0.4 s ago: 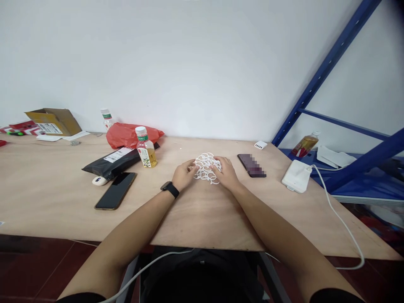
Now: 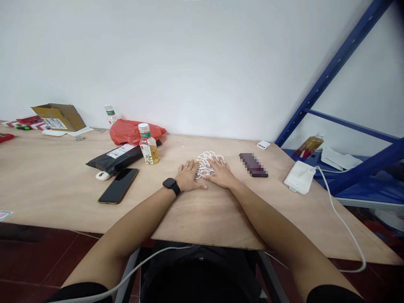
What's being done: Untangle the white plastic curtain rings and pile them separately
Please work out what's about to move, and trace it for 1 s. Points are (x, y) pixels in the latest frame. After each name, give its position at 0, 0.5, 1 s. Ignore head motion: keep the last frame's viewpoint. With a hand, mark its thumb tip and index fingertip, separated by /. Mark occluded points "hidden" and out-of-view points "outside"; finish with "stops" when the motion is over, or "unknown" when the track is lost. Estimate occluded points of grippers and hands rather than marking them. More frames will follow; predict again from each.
tangled bunch of white plastic curtain rings: (207, 165) (206, 159) (205, 157)
left hand: (207, 188)/(199, 162) (208, 173)/(201, 154) (207, 170)/(201, 151)
right hand: (203, 177)/(207, 159) (204, 169)/(205, 155) (204, 165)/(205, 153)

